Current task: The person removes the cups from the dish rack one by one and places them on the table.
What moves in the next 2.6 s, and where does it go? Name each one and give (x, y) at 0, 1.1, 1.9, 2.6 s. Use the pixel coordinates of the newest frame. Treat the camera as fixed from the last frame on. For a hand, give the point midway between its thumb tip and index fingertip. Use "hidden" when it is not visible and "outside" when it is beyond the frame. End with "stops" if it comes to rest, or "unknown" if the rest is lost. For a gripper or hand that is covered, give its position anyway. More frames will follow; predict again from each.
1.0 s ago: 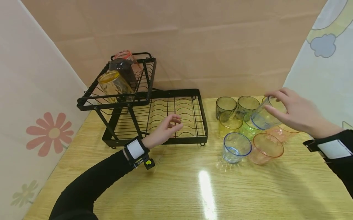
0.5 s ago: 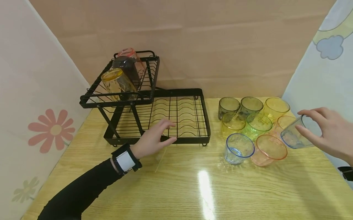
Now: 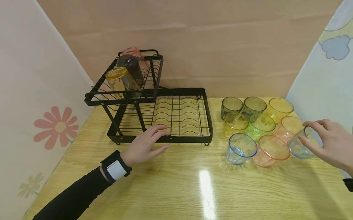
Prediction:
pale blue transparent cup: (304, 144) (299, 155) (307, 155) (307, 155)
left hand: (171, 142) (159, 131) (155, 121) unknown
right hand: (309, 131) (297, 145) (276, 126) unknown

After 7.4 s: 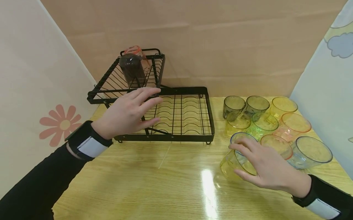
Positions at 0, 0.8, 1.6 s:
yellow transparent cup: (237, 163) (251, 177) (250, 176)
left hand: (163, 110) (138, 79) unknown
right hand: (234, 160) (241, 182) unknown

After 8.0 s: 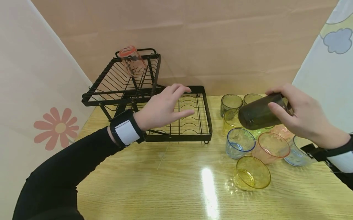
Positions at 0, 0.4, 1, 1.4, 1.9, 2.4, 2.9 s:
dark smoky cup: (264, 112) (286, 135) (291, 174) (286, 176) stops
left hand: (196, 102) (198, 117) (199, 130) (195, 125) (189, 125) (188, 127) unknown
right hand: (273, 98) (290, 122) (286, 164) (281, 172) (276, 171) (271, 167) unknown

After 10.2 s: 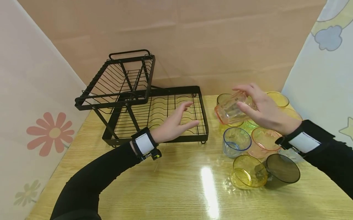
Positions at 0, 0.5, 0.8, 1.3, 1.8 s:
pink transparent cup: (234, 108) (287, 128) (316, 150) (319, 172) (314, 168)
left hand: (199, 111) (184, 125) (176, 131) (168, 138) (168, 138)
right hand: (239, 96) (291, 113) (318, 131) (321, 161) (310, 164)

